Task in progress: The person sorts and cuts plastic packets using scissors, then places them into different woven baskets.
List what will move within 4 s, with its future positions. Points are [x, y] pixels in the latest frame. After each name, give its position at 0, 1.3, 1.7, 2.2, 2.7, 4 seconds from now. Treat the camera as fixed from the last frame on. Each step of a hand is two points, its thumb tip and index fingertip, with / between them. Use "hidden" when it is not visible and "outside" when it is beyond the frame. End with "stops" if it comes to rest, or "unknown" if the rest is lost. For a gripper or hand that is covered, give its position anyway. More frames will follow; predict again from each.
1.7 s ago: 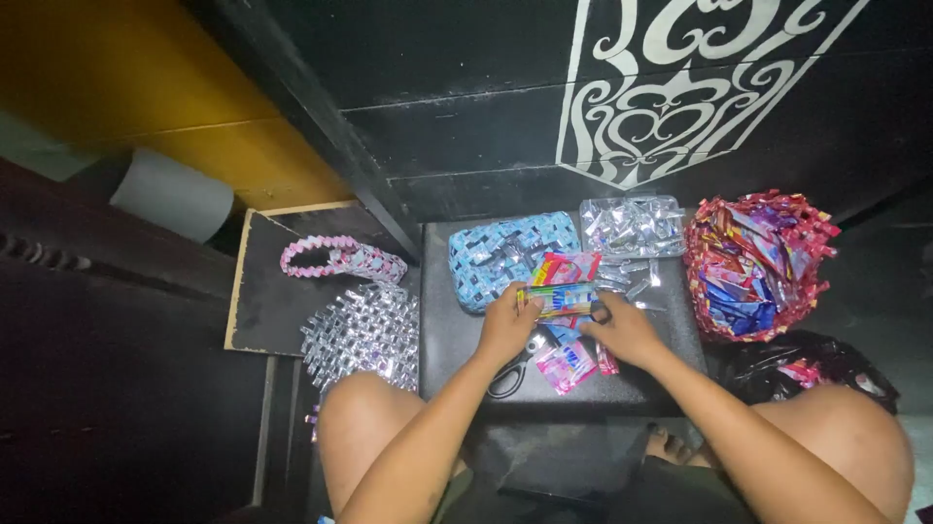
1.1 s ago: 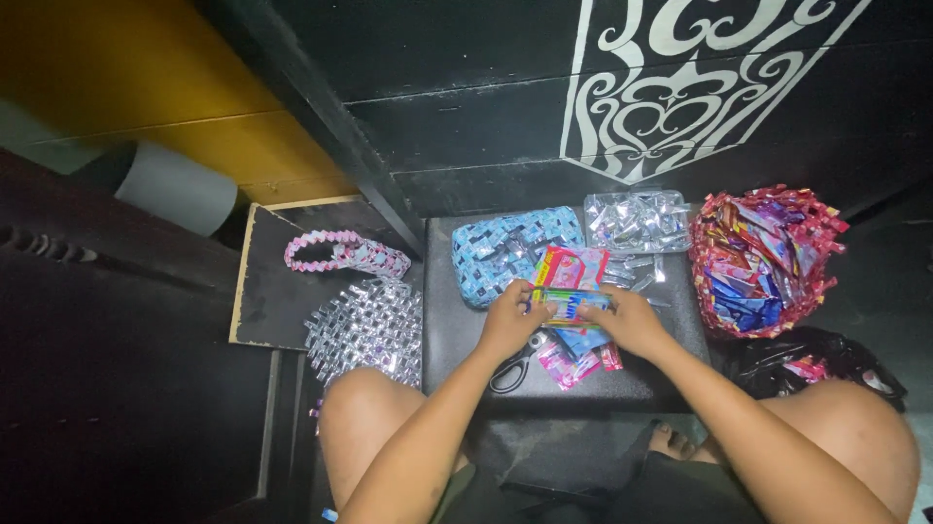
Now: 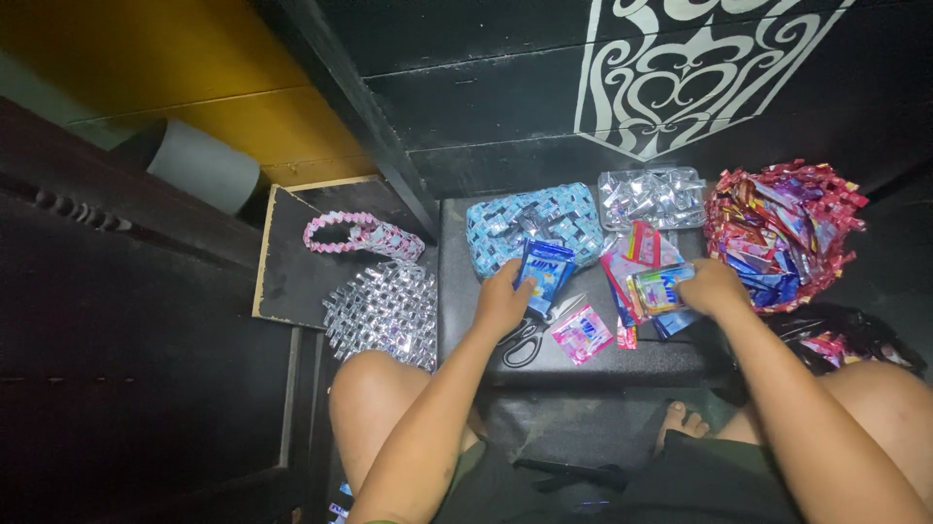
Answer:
bunch of blue packets: [545, 277] [550, 307] [565, 312] [550, 290] [592, 286] [557, 267]
green and yellow Klin packet: [660, 288] [627, 286] [627, 286] [627, 286] [627, 286] hidden
blue Klin packet: hidden [656, 248] [643, 254] [651, 258] [648, 263] [630, 277]
left hand: [532, 280]/[522, 264] [538, 315]/[536, 300] [557, 314]/[556, 307] [532, 292]/[536, 286] [584, 290]/[576, 287] [547, 273]/[540, 268]
right hand: [685, 288]/[687, 272] [684, 255]/[693, 256] [644, 272]/[666, 237] [655, 250]/[673, 225] [658, 261]/[693, 242] [633, 274]/[652, 263]

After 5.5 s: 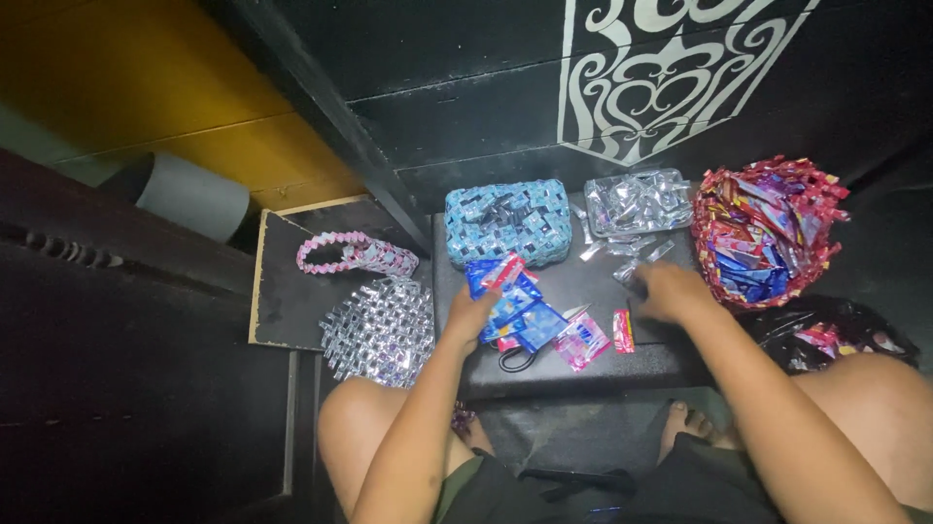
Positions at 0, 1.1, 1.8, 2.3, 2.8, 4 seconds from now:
bunch of blue packets: [512, 301] [494, 296] [491, 292] [493, 289] stops
small red wrapper strip: [622, 330] [601, 297] [652, 270] [656, 250] hidden hidden
left hand: [501, 292]/[493, 287] [486, 285]/[476, 283] [483, 279]/[471, 277] [483, 276]/[471, 273] [477, 278]/[478, 269] [491, 276]/[482, 269]
right hand: [644, 310]/[637, 279] [606, 303]/[601, 293] [660, 282]/[653, 275] [647, 243]/[656, 246] [800, 334]/[813, 345] [642, 289]/[667, 254]

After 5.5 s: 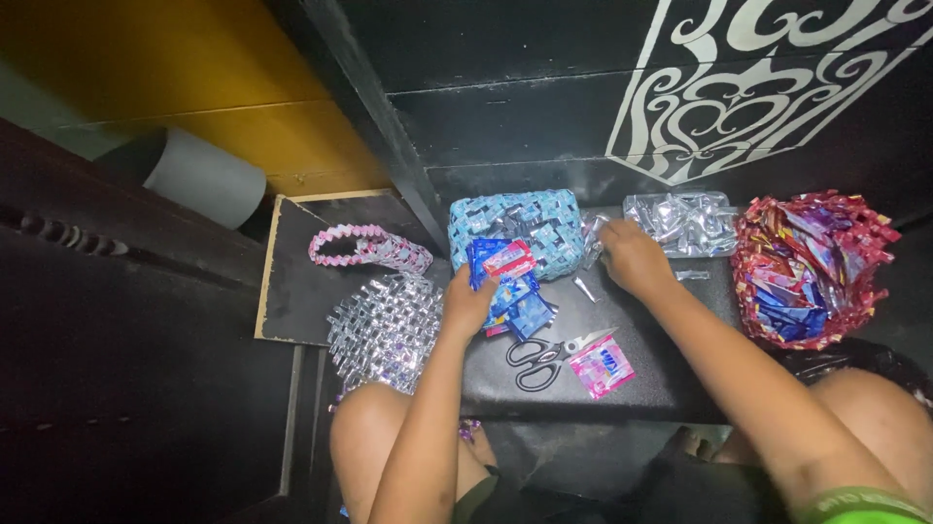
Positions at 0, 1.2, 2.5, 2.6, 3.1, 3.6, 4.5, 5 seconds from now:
pink Klin packet: [601, 367] [601, 367] [601, 367] [601, 367] [601, 367] [601, 367] [592, 350] [584, 353]
bunch of blue packets: [509, 287] [511, 293] [415, 254] [423, 252] [429, 251] [473, 285] [499, 328] [501, 327]
left hand: [496, 281]/[484, 272] [497, 284]/[483, 271] [406, 251]/[385, 249] [413, 252]/[394, 248] [419, 248]/[403, 243] [458, 276]/[449, 275] [477, 309]/[467, 287] [518, 336]/[515, 307]
right hand: [613, 253]/[602, 239] [584, 285]/[576, 275] [528, 266]/[530, 253] [515, 240]/[518, 220] [576, 327]/[563, 310] [535, 327]/[529, 315] [606, 347]/[622, 334] [604, 336]/[596, 324]

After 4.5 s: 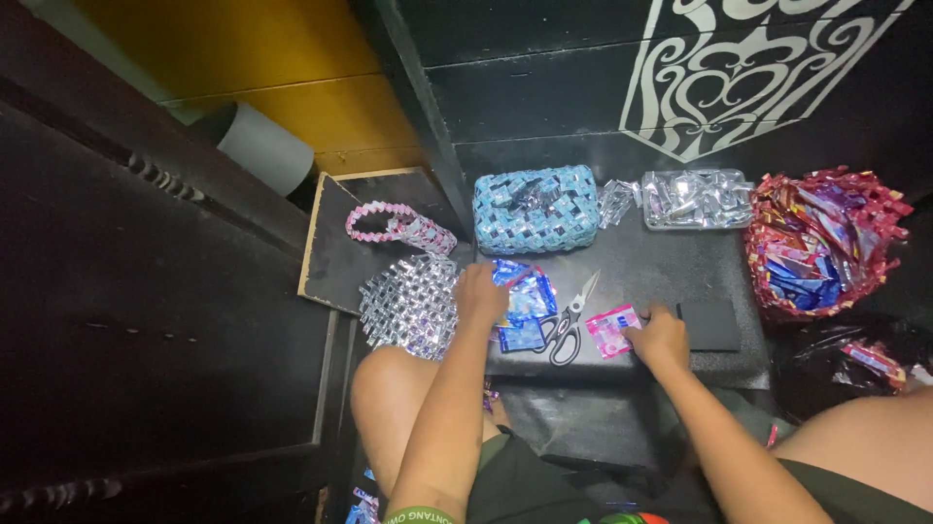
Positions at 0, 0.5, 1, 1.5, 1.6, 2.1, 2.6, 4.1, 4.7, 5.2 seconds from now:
black-handled scissors: [569, 320] [569, 320] [569, 320] [569, 320] [555, 336] [611, 323] [647, 330] [611, 349] stops
pink Klin packet: [614, 330] [609, 329] [607, 331] [563, 283] [564, 282] [569, 280] [584, 283] [577, 278] [579, 280] [585, 287]
bunch of blue packets: [522, 301] [524, 300] [502, 296] stops
left hand: [502, 288]/[493, 268] [541, 316]/[538, 288] [557, 320]/[555, 301] [562, 295]/[550, 280] [559, 291]/[547, 279] [565, 278]/[559, 278] [584, 292]/[571, 286] [573, 285]/[556, 283] [574, 287]/[557, 284] [581, 291]/[563, 287]
right hand: [629, 331]/[646, 320] [626, 318]/[619, 306] [627, 323]/[618, 311] [594, 325]/[595, 312] [557, 346]/[556, 330] [607, 350]/[633, 329] [628, 367]/[636, 339] [590, 356]/[596, 351] stops

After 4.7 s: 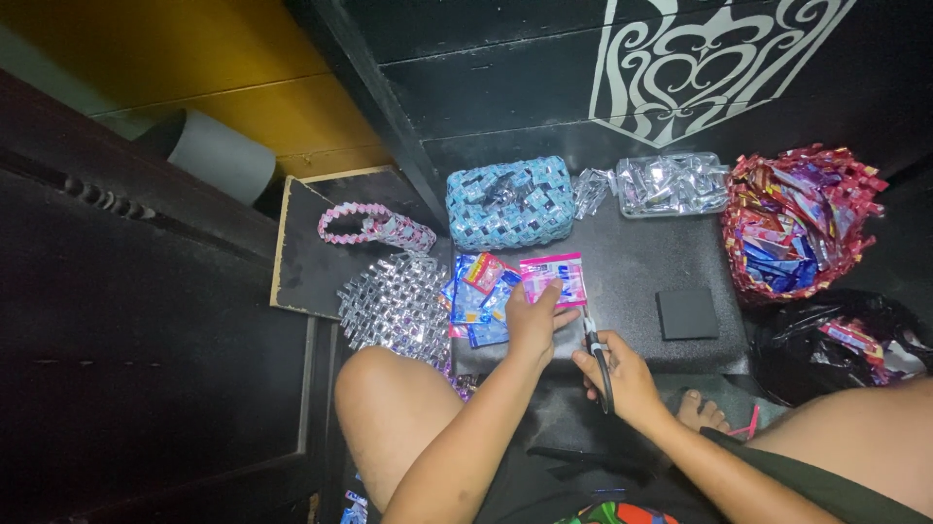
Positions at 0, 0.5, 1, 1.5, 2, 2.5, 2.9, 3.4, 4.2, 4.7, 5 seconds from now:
black-handled scissors: [595, 346] [597, 347] [602, 342] [631, 311] [638, 297] [595, 340] [584, 343] stops
pink Klin packet: [553, 279] [558, 286] [567, 290] [571, 289] [591, 302] [541, 270] [538, 274] [541, 275] stops
left hand: [555, 280]/[539, 278] [562, 284]/[545, 281] [572, 288]/[554, 284] [570, 291]/[559, 289] [603, 318]/[587, 297] [558, 282]/[536, 271] [555, 285]/[532, 274] [558, 288]/[534, 278] [562, 288]/[540, 281] stops
right hand: [576, 354]/[583, 347] [579, 349]/[587, 345] [583, 344]/[590, 342] [605, 326]/[623, 319] [620, 321]/[632, 299] [581, 354]/[586, 349] [574, 357]/[578, 354] stops

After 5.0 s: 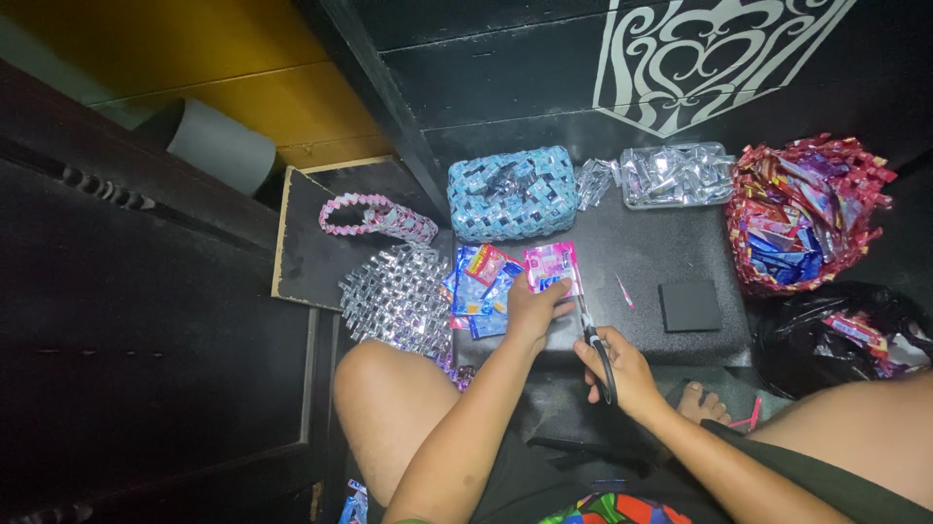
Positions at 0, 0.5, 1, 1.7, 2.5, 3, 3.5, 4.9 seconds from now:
black-handled scissors: [590, 333] [589, 333] [593, 331] [595, 328] [616, 318] [640, 281] [638, 288] [590, 336]
pink Klin packet: [553, 269] [551, 269] [560, 273] [563, 276] [568, 277] [593, 316] [585, 295] [543, 271]
left hand: [569, 280]/[547, 273] [568, 281]/[547, 273] [573, 285]/[553, 277] [578, 287]/[557, 279] [583, 295]/[568, 288] [587, 333]/[583, 316] [592, 302]/[575, 281] [560, 284]/[542, 269]
right hand: [579, 347]/[583, 346] [578, 347]/[582, 347] [580, 343]/[585, 345] [582, 339]/[586, 340] [600, 325]/[609, 323] [621, 314]/[639, 284] [608, 317]/[630, 298] [578, 346]/[579, 347]

